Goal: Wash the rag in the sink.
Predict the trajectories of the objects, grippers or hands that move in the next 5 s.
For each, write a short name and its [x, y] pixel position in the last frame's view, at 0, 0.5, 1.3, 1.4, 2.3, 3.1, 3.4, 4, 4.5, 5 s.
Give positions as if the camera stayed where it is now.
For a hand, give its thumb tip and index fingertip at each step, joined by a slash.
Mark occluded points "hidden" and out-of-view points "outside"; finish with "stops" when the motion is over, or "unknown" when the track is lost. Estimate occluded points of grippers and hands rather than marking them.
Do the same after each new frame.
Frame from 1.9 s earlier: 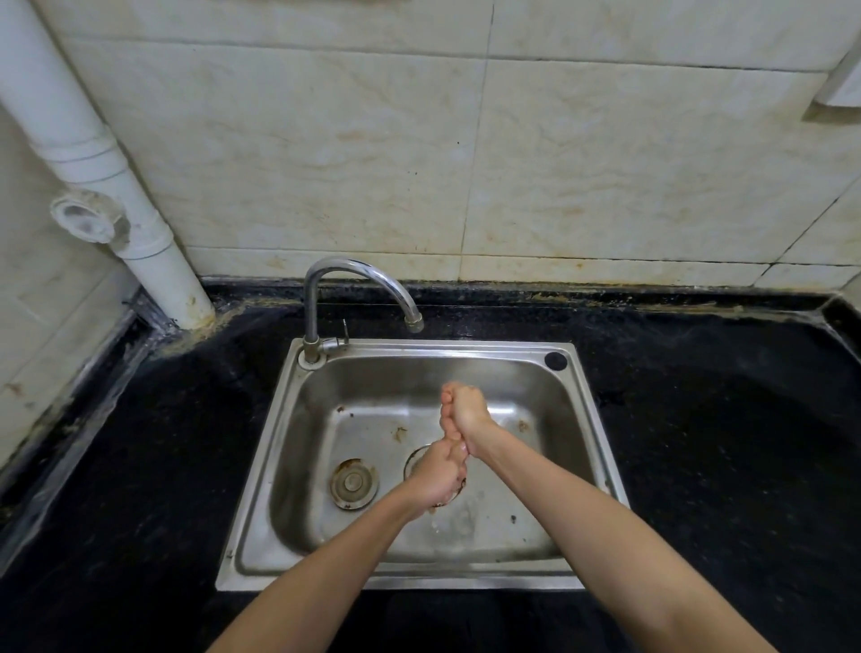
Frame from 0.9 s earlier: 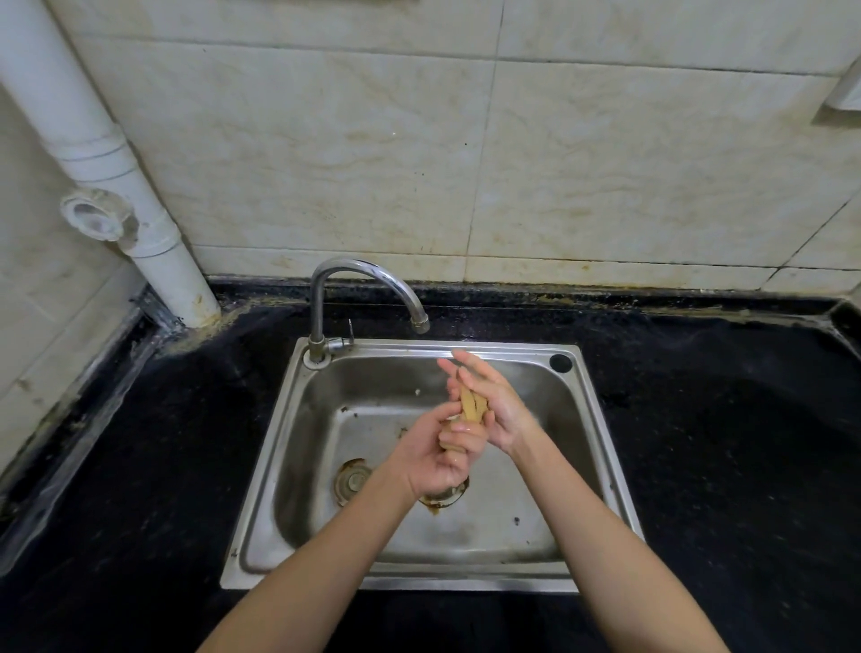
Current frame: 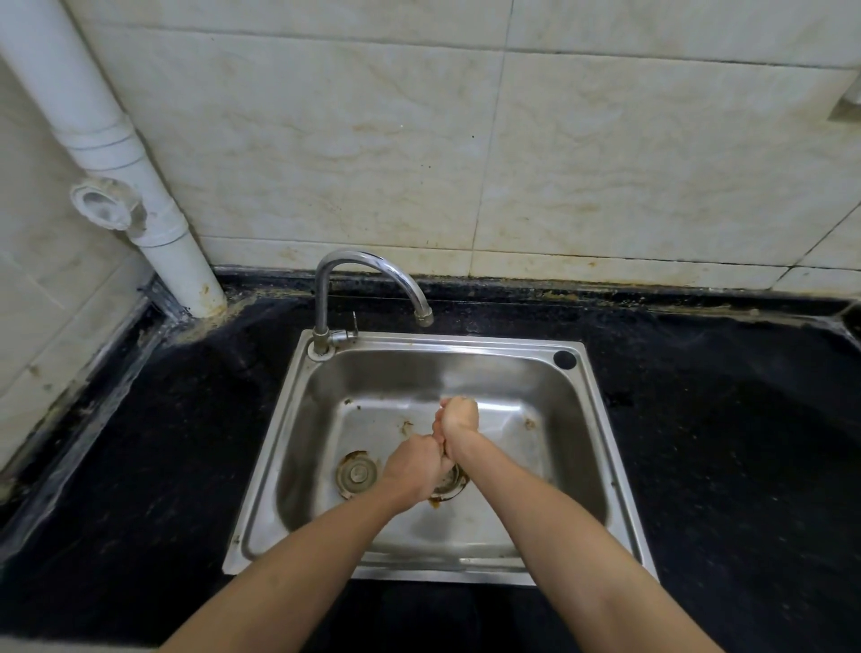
yellow rag: [445, 448] [453, 413] [476, 390] [465, 388] [486, 412] [464, 415] [468, 430] [470, 421] [551, 480] outside
left hand: [450, 449]/[435, 464] [451, 419]/[447, 428] [446, 385]/[457, 374] [446, 381]/[453, 370] [464, 390]/[467, 377] [448, 396]/[445, 379] [438, 418]/[447, 400] [443, 388]/[451, 395] [538, 434]/[552, 447] outside
right hand: [449, 414]/[445, 408] [458, 390]/[440, 405] [514, 412]/[507, 405] [499, 434]/[499, 428] [472, 379]/[486, 389] [476, 399]/[494, 379] [480, 425]/[474, 396] [500, 415]/[493, 402] [598, 449]/[575, 450] outside

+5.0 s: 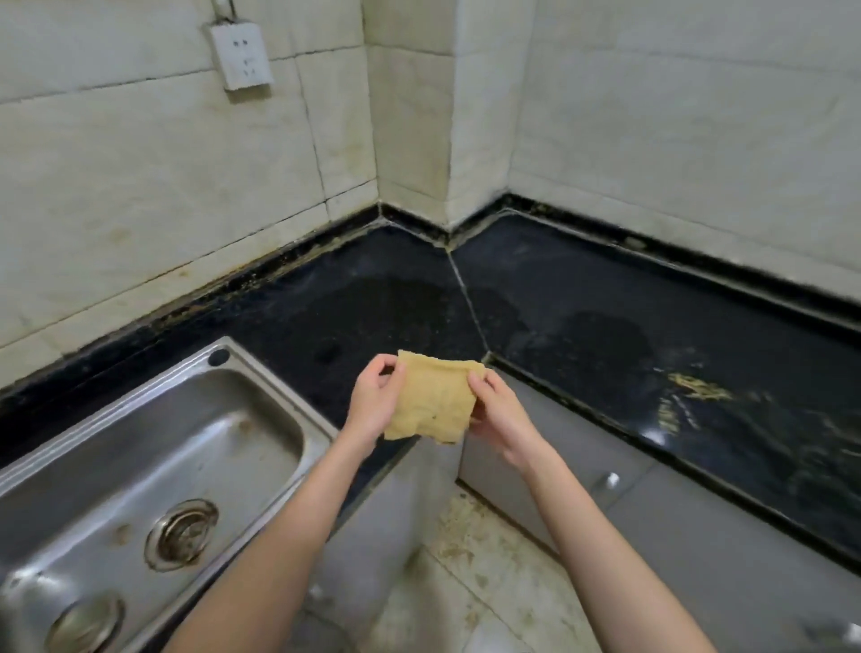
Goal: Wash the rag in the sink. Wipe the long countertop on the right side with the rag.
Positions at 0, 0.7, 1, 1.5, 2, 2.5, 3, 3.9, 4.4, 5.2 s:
yellow rag: [433, 397] [771, 459] [816, 408] [758, 369] [713, 332] [687, 338] [688, 339] [713, 394] [697, 408] [707, 376]
left hand: [404, 362]/[410, 372] [693, 416]/[706, 415] [640, 366]/[644, 357] [631, 384]/[617, 378] [626, 387]/[615, 376] [622, 388]/[616, 372] [623, 387]/[618, 372] [624, 386]/[616, 373] stops
right hand: [466, 373]/[452, 376] [818, 465]/[773, 447] [836, 401]/[814, 397] [759, 373]/[761, 367] [711, 336]/[710, 322] [695, 333]/[671, 326] [694, 335]/[669, 328] [724, 400]/[692, 392] [705, 418]/[679, 403] [714, 373]/[702, 365]

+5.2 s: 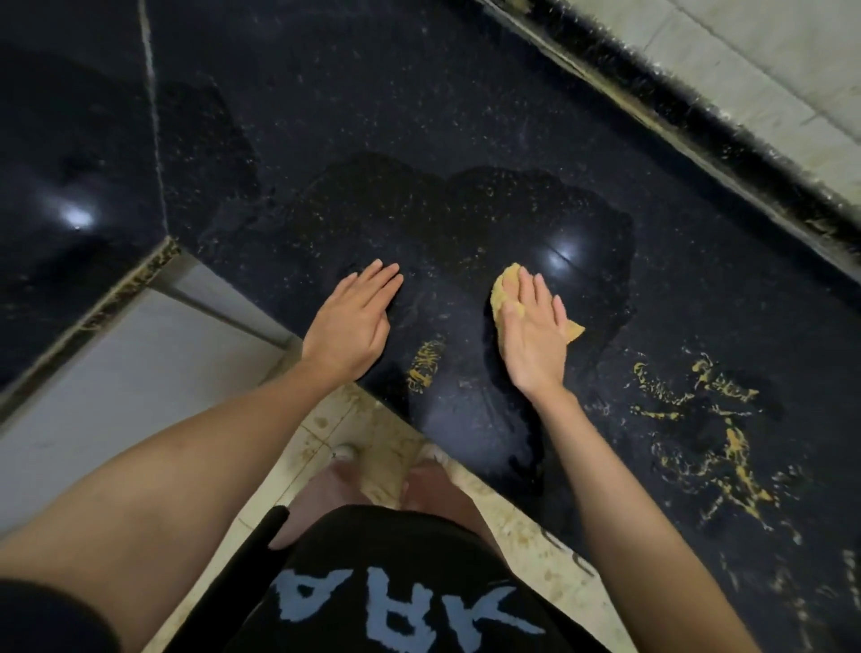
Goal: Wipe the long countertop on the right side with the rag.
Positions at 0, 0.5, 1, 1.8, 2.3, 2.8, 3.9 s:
yellow rag: [511, 296] [471, 351] [464, 358] [393, 336] [501, 441] [517, 446] [552, 334]
left hand: [386, 309]/[393, 278] [352, 313]/[372, 283] [356, 333]/[378, 299] [356, 328]/[377, 297] [415, 357]/[438, 334] [499, 408]/[511, 371] [505, 410]/[491, 372]
right hand: [511, 300]/[519, 270] [463, 358]/[493, 328] [448, 368]/[476, 340] [365, 350]/[397, 320] [489, 453]/[510, 419] [507, 463]/[511, 427] [549, 350]/[547, 319]

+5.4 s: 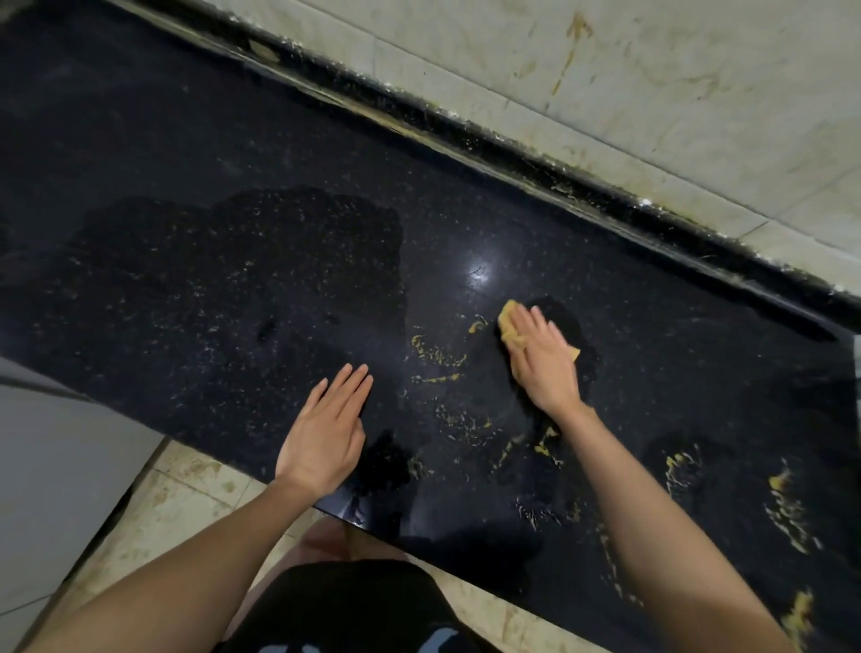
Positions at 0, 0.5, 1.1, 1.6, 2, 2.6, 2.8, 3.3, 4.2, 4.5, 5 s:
yellow rag: [513, 327] [456, 338] [428, 345] [398, 377] [406, 363] [367, 425] [354, 442] [330, 423] [622, 424] [604, 370] [540, 468]
left hand: [357, 417]/[356, 381] [358, 415]/[359, 379] [357, 417]/[360, 383] [356, 412]/[351, 373] [358, 414]/[357, 377] [304, 420]/[324, 390] [291, 427]/[312, 397] [289, 428]/[314, 401] [447, 495]/[447, 456] stops
right hand: [508, 334]/[514, 306] [457, 352]/[452, 322] [431, 362]/[420, 335] [405, 395]/[387, 365] [410, 384]/[405, 354] [354, 451]/[368, 414] [352, 473]/[360, 436] [318, 458]/[333, 421] [626, 443]/[628, 407] [605, 378]/[608, 347] [545, 497]/[524, 456]

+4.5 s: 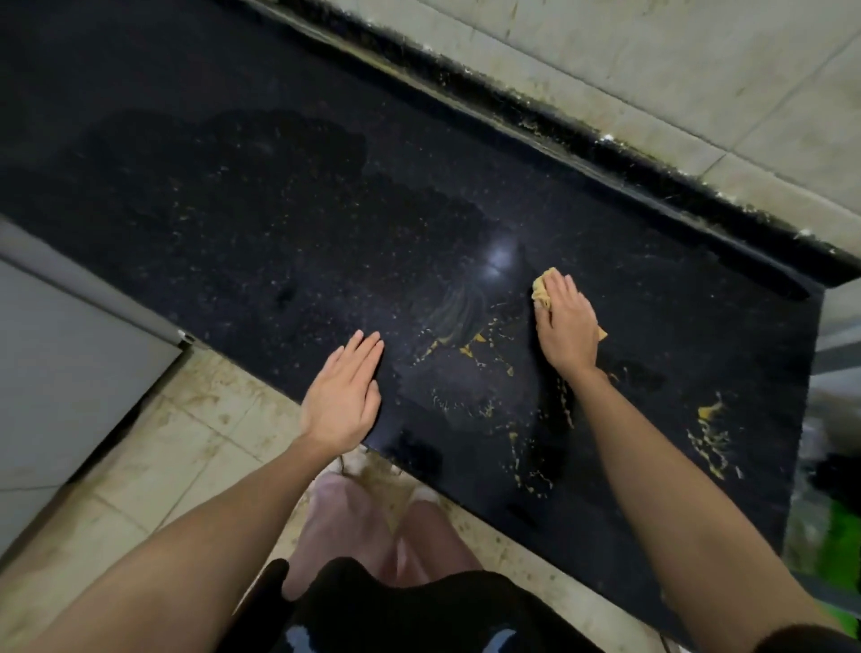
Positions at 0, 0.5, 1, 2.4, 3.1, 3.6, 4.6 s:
yellow rag: [543, 292] [460, 366] [451, 285] [393, 334] [428, 358] [565, 284] [371, 351]
left hand: [373, 379]/[372, 348] [370, 381]/[373, 349] [369, 382]/[372, 349] [368, 380]/[360, 336] [368, 381]/[365, 346] [369, 382]/[364, 348] [354, 368]/[355, 333]
right hand: [542, 298]/[551, 271] [457, 387]/[451, 359] [449, 299]/[448, 271] [405, 351]/[387, 330] [436, 362]/[420, 353] [569, 285]/[568, 263] [369, 362]/[368, 343]

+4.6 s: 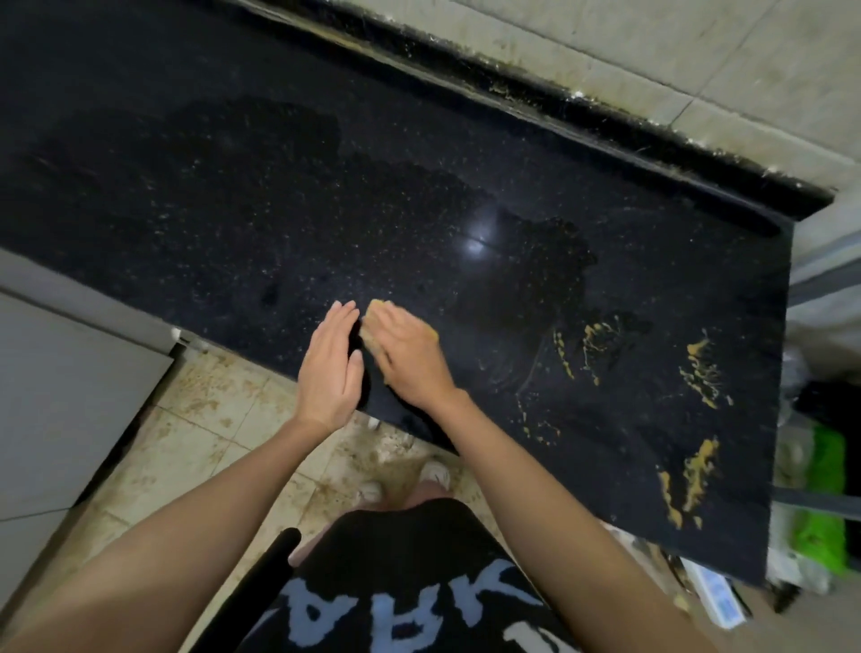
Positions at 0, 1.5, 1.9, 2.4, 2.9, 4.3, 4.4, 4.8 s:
yellow rag: [371, 327] [495, 419] [545, 429] [456, 372] [471, 349] [621, 340] [616, 313] [574, 365]
left hand: [357, 344]/[353, 311] [433, 389]/[443, 355] [432, 391]/[437, 355] [430, 389]/[429, 355] [428, 390]/[428, 357] [518, 403]/[502, 370] stops
right hand: [371, 337]/[367, 321] [514, 450]/[495, 405] [546, 449]/[548, 407] [455, 403]/[455, 358] [472, 386]/[470, 339] [632, 339]/[621, 315] [625, 309]/[620, 288] [579, 374]/[554, 355]

